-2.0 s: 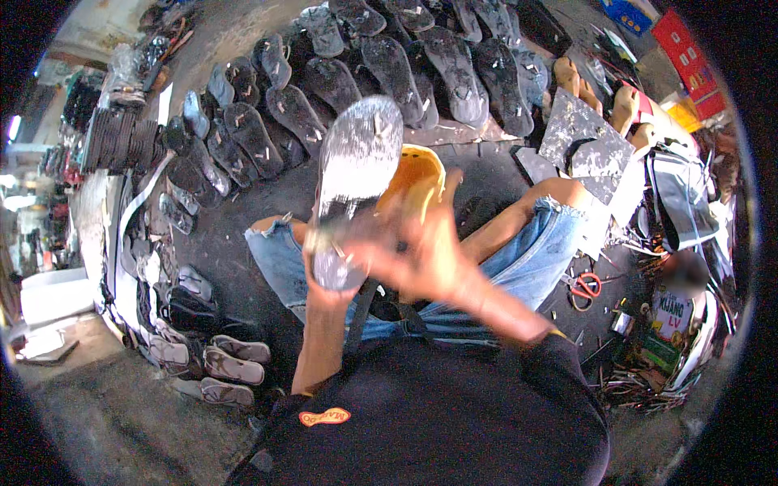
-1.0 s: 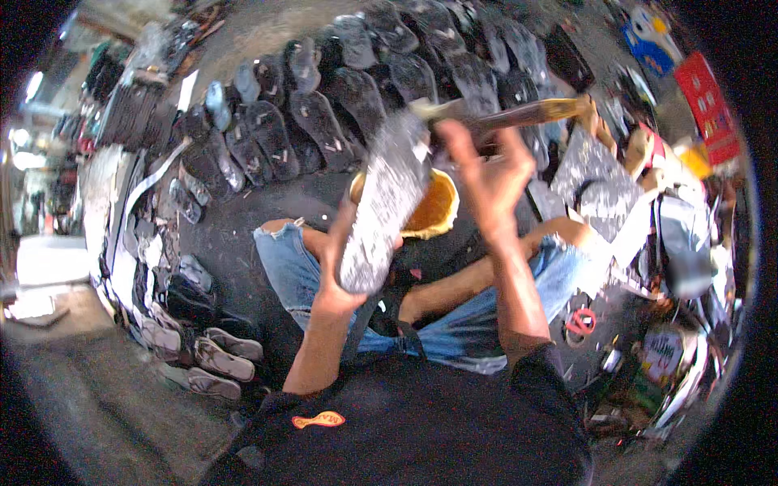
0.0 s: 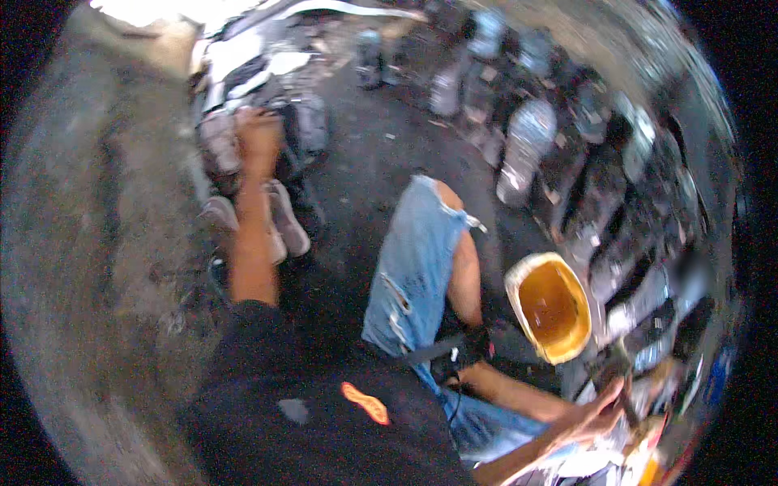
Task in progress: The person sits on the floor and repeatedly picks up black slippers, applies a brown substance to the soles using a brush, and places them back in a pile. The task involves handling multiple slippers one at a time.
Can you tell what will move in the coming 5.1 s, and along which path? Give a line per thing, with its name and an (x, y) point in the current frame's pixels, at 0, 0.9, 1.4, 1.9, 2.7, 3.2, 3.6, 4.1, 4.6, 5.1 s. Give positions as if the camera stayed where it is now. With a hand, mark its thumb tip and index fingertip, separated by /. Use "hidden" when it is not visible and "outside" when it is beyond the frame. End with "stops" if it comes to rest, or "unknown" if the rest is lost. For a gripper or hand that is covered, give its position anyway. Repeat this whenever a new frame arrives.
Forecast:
wooden-handled glue brush: (622, 386) (550, 368) (602, 297) (621, 337) (621, 343) (602, 378) (551, 391) (617, 371) (617, 330) (577, 316)
pinkish-brown slipper with black sole: hidden (441, 246) (510, 312) (521, 314) (578, 284) (596, 258) (602, 276) (438, 50) (456, 74) (456, 74)
left hand: (280, 125)/(276, 114) (403, 283)/(420, 265) (478, 289)/(508, 305) (466, 298)/(504, 313) (545, 262)/(568, 263) (553, 272)/(567, 262) (556, 270)/(578, 282) (411, 70)/(417, 62) (422, 72)/(424, 73) (270, 141)/(258, 143)
right hand: (622, 382)/(621, 383) (557, 368)/(558, 362) (567, 308)/(589, 317) (582, 337)/(608, 335) (591, 329)/(599, 324) (582, 352)/(593, 348) (579, 340)/(578, 346) (608, 345)/(610, 345) (616, 318)/(610, 318) (570, 317)/(578, 315)

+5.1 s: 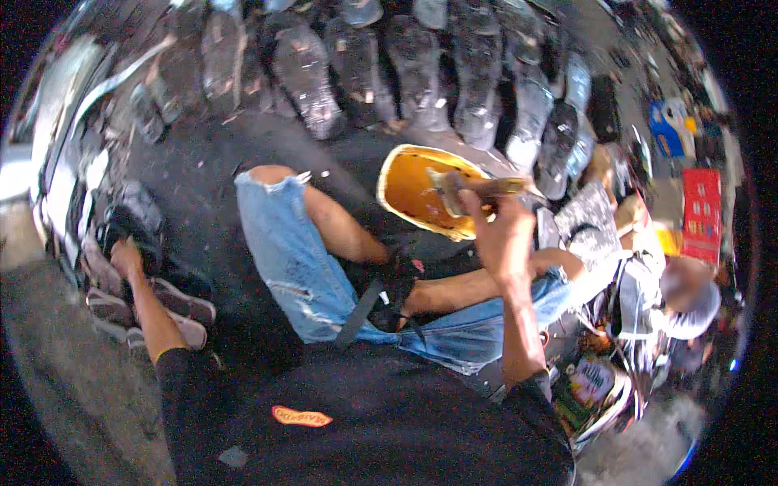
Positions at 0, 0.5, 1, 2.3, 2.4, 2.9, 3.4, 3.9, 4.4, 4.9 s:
wooden-handled glue brush: (478, 190) (537, 208) (576, 197) (522, 201) (414, 381) (508, 265) (511, 238) (571, 202) (569, 213) (481, 203)
black slipper: (125, 231) (295, 216) (350, 215) (470, 197) (453, 177) (471, 165) (476, 185) (405, 25) (411, 70) (411, 70)
left hand: (126, 234)/(120, 244) (288, 261)/(288, 245) (303, 243)/(346, 224) (388, 194)/(433, 193) (391, 169)/(429, 164) (390, 185)/(434, 168) (413, 196)/(444, 187) (370, 50)/(369, 29) (256, 147)/(256, 132) (104, 245)/(95, 248)
right hand: (470, 196)/(478, 187) (535, 203)/(536, 202) (557, 193)/(557, 180) (474, 232)/(477, 214) (429, 334)/(439, 312) (469, 265)/(485, 257) (470, 239)/(492, 225) (546, 185)/(547, 189) (575, 205)/(569, 200) (474, 208)/(482, 200)

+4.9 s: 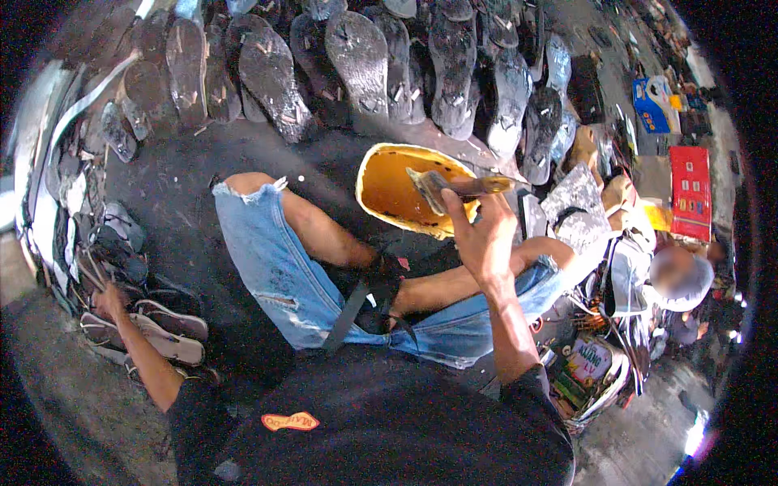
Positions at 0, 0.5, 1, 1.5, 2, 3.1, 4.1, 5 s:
wooden-handled glue brush: (457, 188) (488, 233) (556, 182) (467, 205) (449, 294) (436, 290) (561, 196) (505, 241)
pinkish-brown slipper with black sole: (97, 273) (273, 227) (347, 211) (366, 224) (406, 184) (400, 149) (443, 62) (443, 62)
left hand: (93, 270)/(84, 274) (241, 274)/(224, 251) (303, 245)/(347, 219) (306, 251)/(364, 235) (338, 202)/(384, 194) (360, 172)/(370, 141) (140, 191)/(134, 190) (245, 286)/(234, 288)
right hand: (450, 195)/(457, 185) (489, 229)/(491, 217) (544, 181)/(529, 164) (428, 223)/(454, 203) (417, 313)/(437, 301) (420, 298)/(438, 286) (554, 186)/(558, 186) (516, 227)/(508, 221)

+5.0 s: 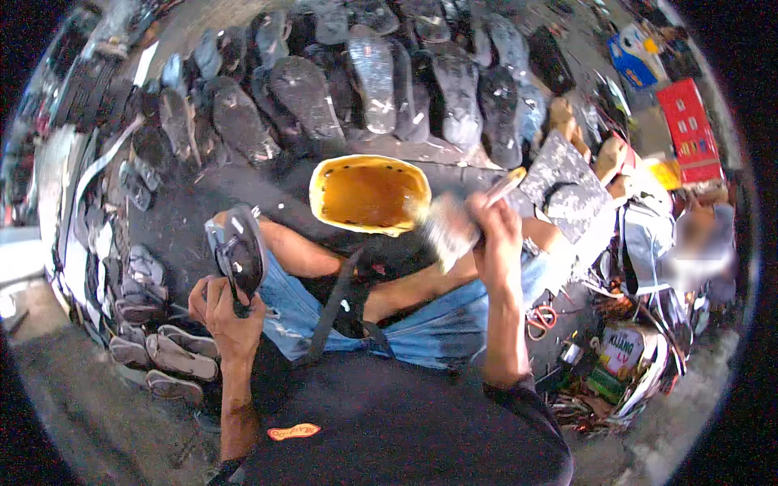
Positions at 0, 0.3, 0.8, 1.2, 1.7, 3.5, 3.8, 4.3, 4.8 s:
wooden-handled glue brush: (472, 216) (473, 157) (302, 199) (459, 105) (333, 345) (557, 144) (550, 161) (539, 157) (411, 193)
black slipper: (239, 252) (281, 243) (299, 234) (309, 231) (320, 194) (367, 33) (430, 66) (440, 83) (440, 83)
left hand: (243, 295)/(231, 296) (261, 292)/(260, 280) (252, 255)/(298, 239) (242, 271)/(293, 233) (266, 218)/(312, 216) (327, 89)/(326, 64) (413, 81)/(411, 67) (173, 213)/(168, 212) (153, 263)/(148, 272)
right hand: (477, 199)/(472, 196) (501, 154)/(479, 150) (300, 209)/(316, 185) (372, 148)/(394, 132) (329, 314)/(343, 296) (520, 127)/(526, 130) (525, 143)/(527, 145) (524, 152)/(528, 149) (419, 192)/(426, 181)

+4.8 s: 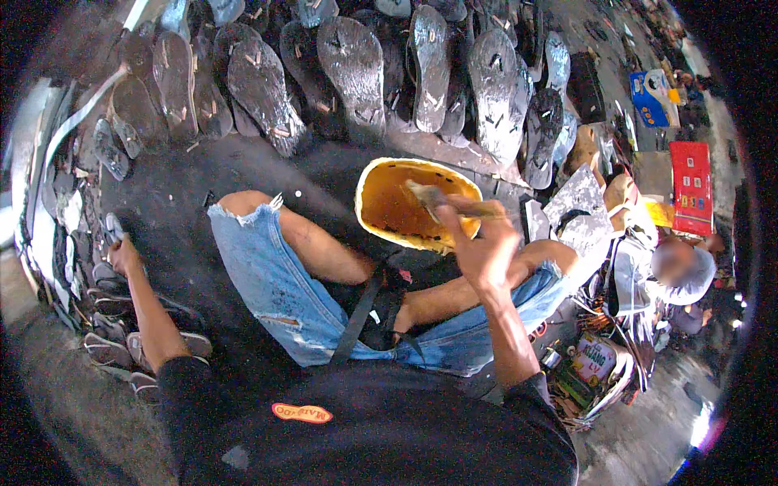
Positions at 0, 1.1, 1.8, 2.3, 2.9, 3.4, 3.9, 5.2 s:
wooden-handled glue brush: (452, 204) (456, 287) (417, 394) (476, 268) (403, 365) (561, 201) (573, 218) (508, 202)
dark grey slipper with black sole: (115, 234) (405, 268) (494, 284) (497, 249) (429, 203) (57, 127) (91, 150) (116, 150)
left hand: (126, 235)/(119, 244) (298, 269)/(357, 238) (392, 267)/(407, 234) (375, 221)/(407, 209) (372, 208)/(386, 194) (75, 132)/(81, 110) (96, 160)/(101, 152) (176, 298)/(163, 281)
right hand: (461, 206)/(469, 195) (427, 258)/(449, 238) (413, 360)/(436, 343) (431, 289)/(449, 256) (418, 311)/(441, 311) (538, 189)/(539, 187) (554, 201)/(556, 213) (510, 200)/(507, 194)

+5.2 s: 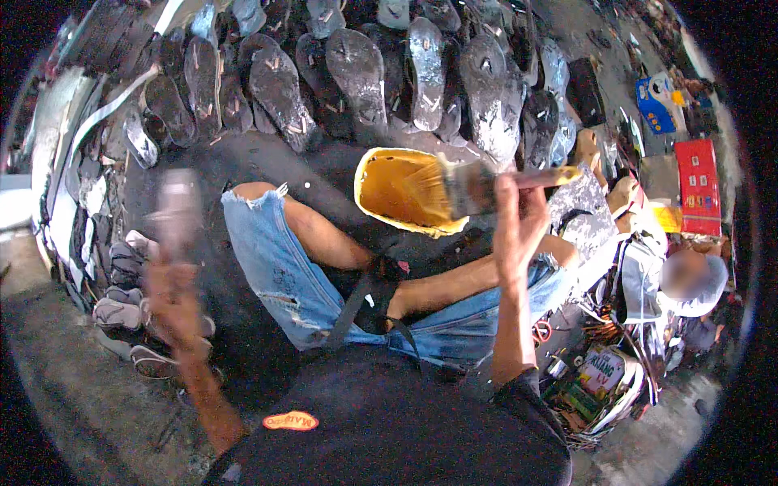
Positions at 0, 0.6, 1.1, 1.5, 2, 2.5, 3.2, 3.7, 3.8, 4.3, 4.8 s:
wooden-handled glue brush: (496, 185) (487, 170) (516, 149) (482, 232) (491, 199) (491, 208) (362, 386) (633, 256) (625, 297) (623, 278) (433, 184)
black-soled slipper with pale straps: (177, 219) (340, 223) (367, 236) (395, 214) (407, 193) (395, 162) (409, 162) (554, 83) (546, 111) (533, 125) (533, 125)
left hand: (182, 268)/(172, 253) (298, 238)/(348, 227) (298, 257)/(349, 238) (335, 238)/(369, 219) (341, 191)/(375, 172) (327, 182)/(362, 161) (362, 203)/(367, 158) (510, 88)/(513, 68) (514, 106)/(513, 90) (349, 168)/(353, 154) (162, 235)/(152, 247)
right hand: (497, 181)/(495, 178) (454, 204)/(467, 181) (445, 179)/(464, 167) (447, 243)/(455, 231) (405, 255)/(424, 225) (404, 267)/(422, 245) (371, 348)/(378, 333) (619, 228)/(618, 226) (617, 264)/(618, 261) (613, 260)/(602, 262) (434, 195)/(442, 185)

